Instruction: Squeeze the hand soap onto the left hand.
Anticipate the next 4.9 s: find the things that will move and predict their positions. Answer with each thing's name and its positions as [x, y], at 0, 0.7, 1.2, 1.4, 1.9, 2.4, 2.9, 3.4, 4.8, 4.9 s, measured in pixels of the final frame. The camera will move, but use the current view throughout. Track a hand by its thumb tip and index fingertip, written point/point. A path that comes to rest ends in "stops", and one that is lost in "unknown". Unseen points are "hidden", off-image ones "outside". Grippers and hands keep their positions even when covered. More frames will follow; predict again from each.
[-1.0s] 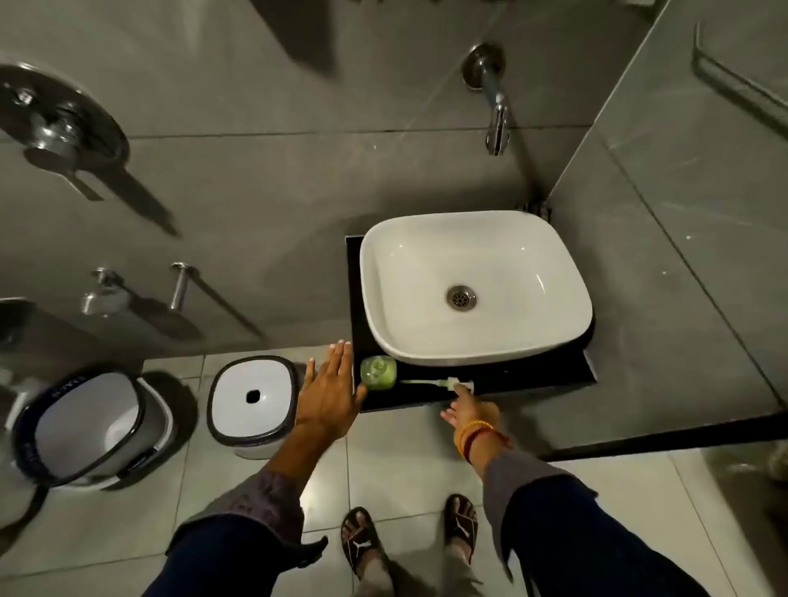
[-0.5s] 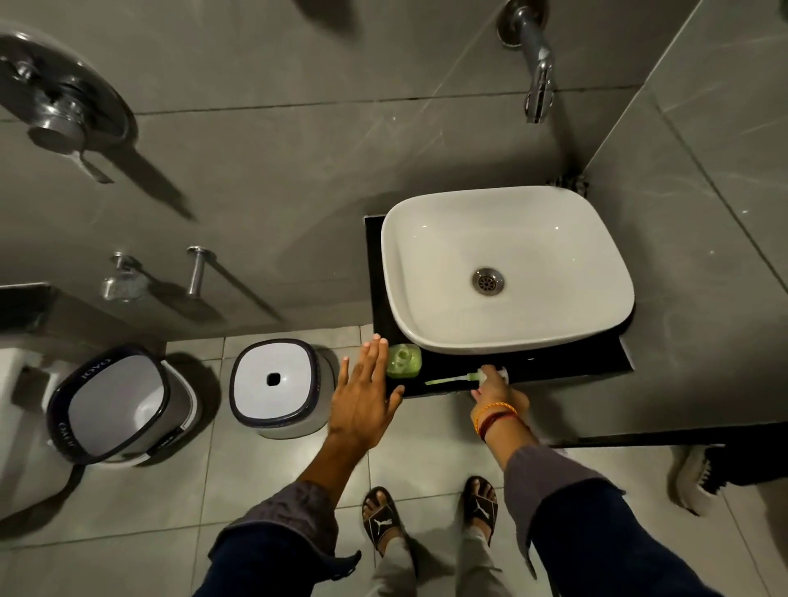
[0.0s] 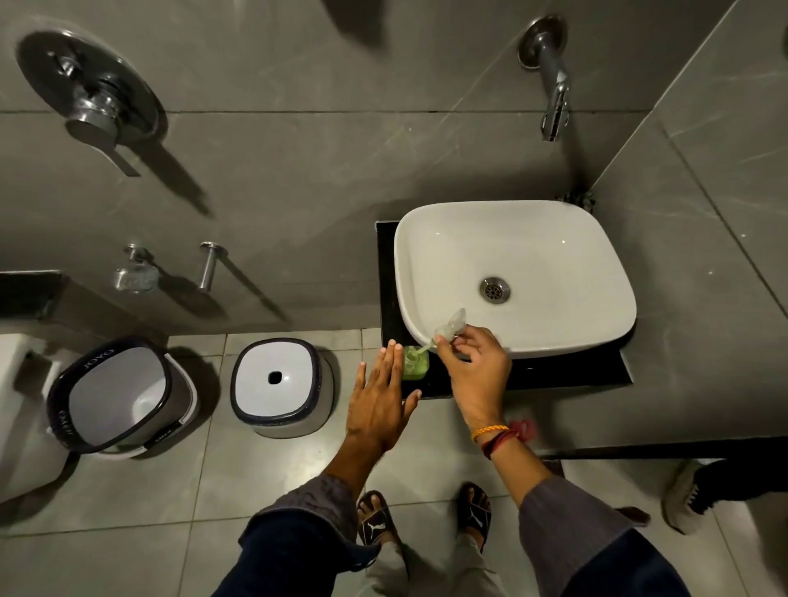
white soap pump with dip tube: [449, 330] [417, 352] stops
right hand: [438, 339]/[449, 333] [396, 358]/[427, 360] [401, 346]/[419, 341] [401, 356]/[417, 344] [403, 356]/[418, 347] [399, 346]/[420, 354] [398, 347]/[419, 365] [400, 352]/[419, 362] [400, 351]/[419, 351] [399, 350]/[419, 351]

